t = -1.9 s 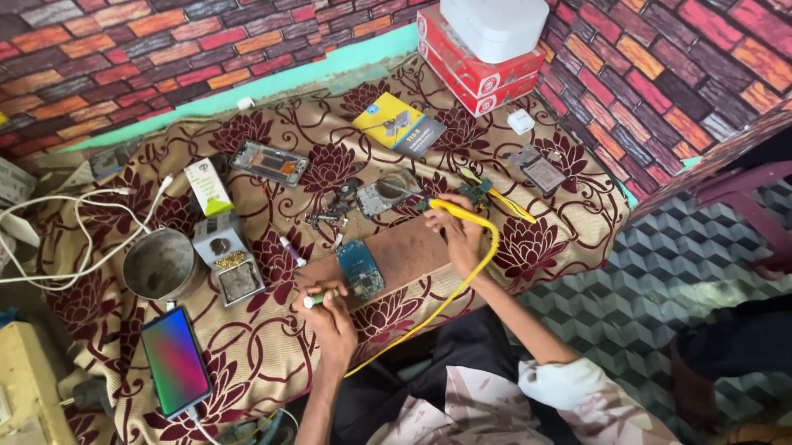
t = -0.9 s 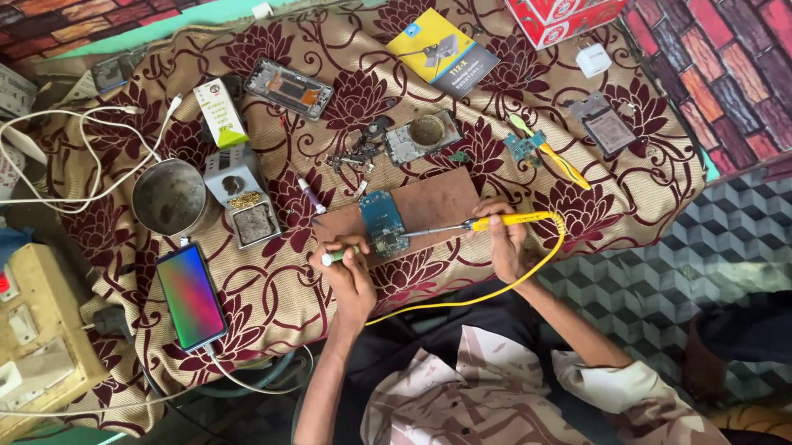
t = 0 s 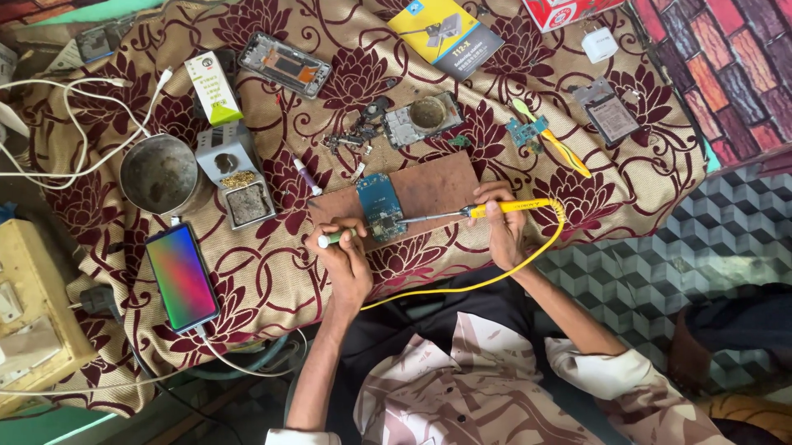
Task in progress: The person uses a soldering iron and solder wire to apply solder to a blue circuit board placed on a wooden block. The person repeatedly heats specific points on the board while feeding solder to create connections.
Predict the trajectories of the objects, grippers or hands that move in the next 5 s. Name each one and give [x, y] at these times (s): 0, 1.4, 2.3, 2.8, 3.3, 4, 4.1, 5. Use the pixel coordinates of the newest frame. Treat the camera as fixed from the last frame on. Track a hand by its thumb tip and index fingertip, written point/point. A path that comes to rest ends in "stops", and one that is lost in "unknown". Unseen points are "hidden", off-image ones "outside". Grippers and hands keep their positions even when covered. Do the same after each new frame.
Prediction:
yellow soldering iron: [479, 211] [428, 180] [477, 130] [508, 157] [486, 201] [484, 212] stops
right hand: [491, 203]/[480, 206] [405, 179]/[429, 185] [467, 124]/[466, 126] [518, 161]/[508, 150] [496, 196]/[480, 196] [491, 209]/[479, 208] [491, 207]/[479, 209] [494, 213]/[484, 214]

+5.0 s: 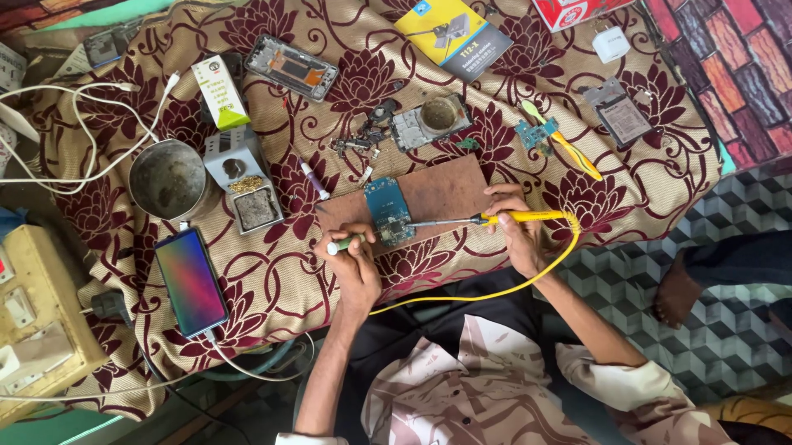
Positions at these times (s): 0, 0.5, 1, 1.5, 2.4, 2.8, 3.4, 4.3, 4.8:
yellow soldering iron: [493, 219] [492, 214] [490, 214] [465, 208] [446, 206] [449, 200] [511, 182] [495, 130] [501, 205]
right hand: [502, 214]/[492, 215] [497, 211]/[489, 213] [498, 209]/[491, 213] [448, 212]/[459, 209] [421, 199]/[452, 211] [422, 202]/[448, 204] [522, 179]/[514, 172] [487, 133]/[492, 115] [517, 194]/[497, 201]

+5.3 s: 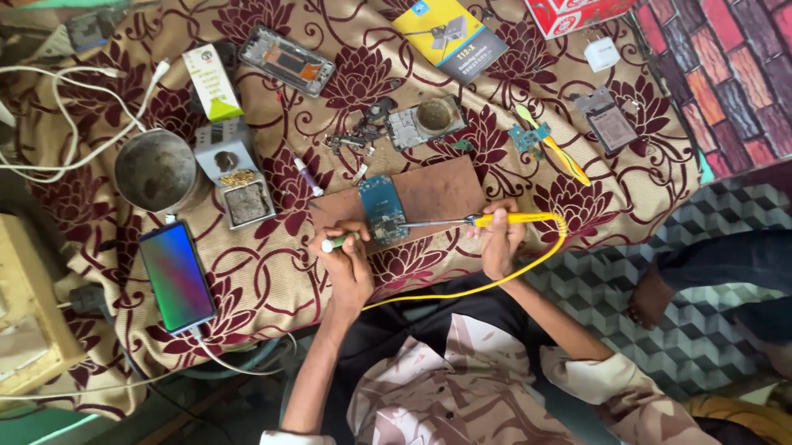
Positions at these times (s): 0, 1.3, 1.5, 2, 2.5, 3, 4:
yellow soldering iron: [485, 220] [442, 168] [439, 155] [436, 155] [413, 164] [440, 181] [492, 184]
green screwdriver with white cap: [338, 242] [332, 216] [332, 217] [335, 214] [336, 206] [335, 208] [342, 219]
left hand: [350, 237]/[342, 232] [344, 214]/[339, 210] [343, 212]/[340, 208] [343, 209]/[343, 205] [346, 202]/[342, 195] [344, 205]/[336, 191] [351, 215]/[329, 190]
right hand: [500, 210]/[491, 212] [430, 168]/[443, 169] [417, 163]/[435, 166] [419, 152]/[437, 160] [389, 177]/[407, 165] [417, 184]/[435, 185] [511, 168]/[495, 180]

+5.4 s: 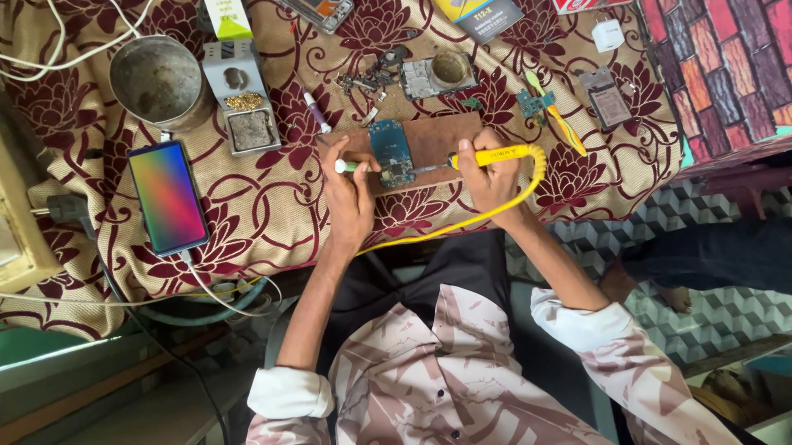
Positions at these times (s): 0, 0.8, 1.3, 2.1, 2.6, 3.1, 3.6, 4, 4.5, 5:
yellow soldering iron: [471, 159] [474, 154] [467, 193] [502, 94] [497, 97] [497, 128] [488, 170] [478, 174] stops
green screwdriver with white cap: [351, 167] [349, 171] [344, 169] [343, 166] [343, 169] [335, 172] stops
left hand: [360, 163]/[345, 137] [358, 166]/[344, 144] [355, 165]/[344, 149] [354, 162]/[346, 151] [354, 165]/[344, 153] [348, 167]/[341, 157] stops
right hand: [460, 144]/[476, 162] [464, 144]/[473, 151] [453, 180]/[465, 191] [497, 83]/[497, 84] [484, 83]/[483, 89] [502, 137]/[502, 128] [503, 163]/[488, 162] [489, 171]/[477, 168] stops

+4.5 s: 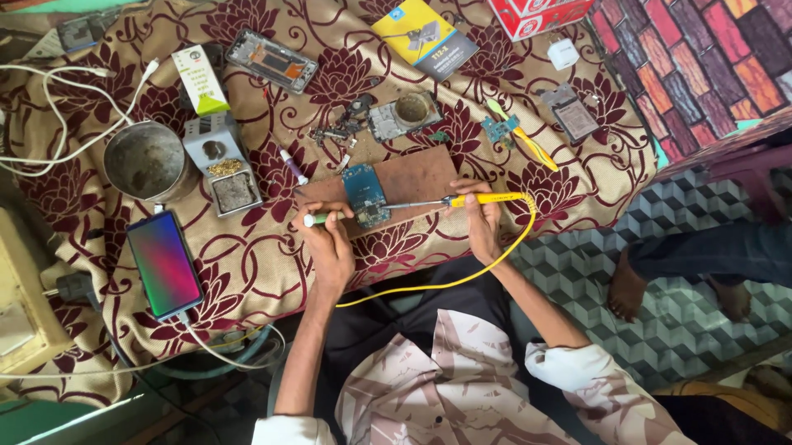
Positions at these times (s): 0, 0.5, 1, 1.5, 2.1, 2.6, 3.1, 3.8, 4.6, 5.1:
green screwdriver with white cap: [319, 219] [320, 220] [319, 226] [321, 230] [321, 231] [321, 231] [320, 233] [320, 235] [315, 233] [311, 231]
left hand: [331, 212]/[323, 205] [332, 214]/[325, 206] [332, 220]/[323, 211] [333, 225]/[323, 216] [332, 225]/[323, 216] [333, 227]/[322, 218] [333, 227]/[322, 219] [332, 229]/[322, 219] [328, 229]/[319, 220] [325, 226]/[316, 220]

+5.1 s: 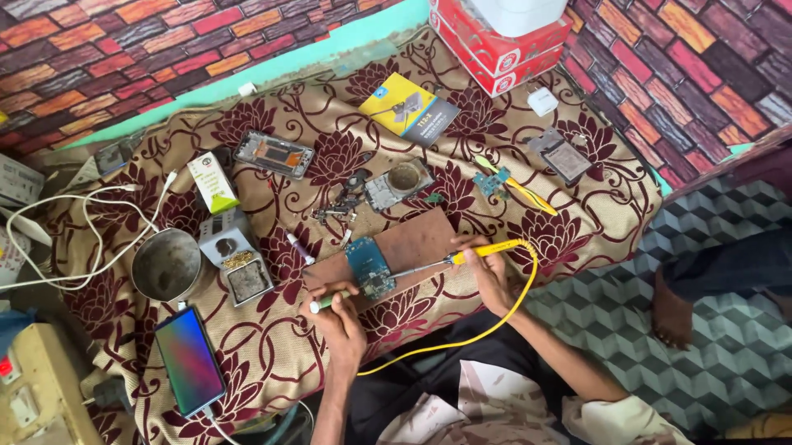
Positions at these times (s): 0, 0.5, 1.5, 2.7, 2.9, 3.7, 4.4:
yellow soldering iron: [463, 257] [464, 184] [472, 251] [471, 267] [472, 266] [475, 266] [478, 267]
right hand: [471, 253]/[462, 253] [461, 184]/[458, 184] [486, 242]/[472, 243] [480, 260]/[471, 261] [481, 258]/[472, 260] [484, 259]/[473, 261] [489, 258]/[477, 259]

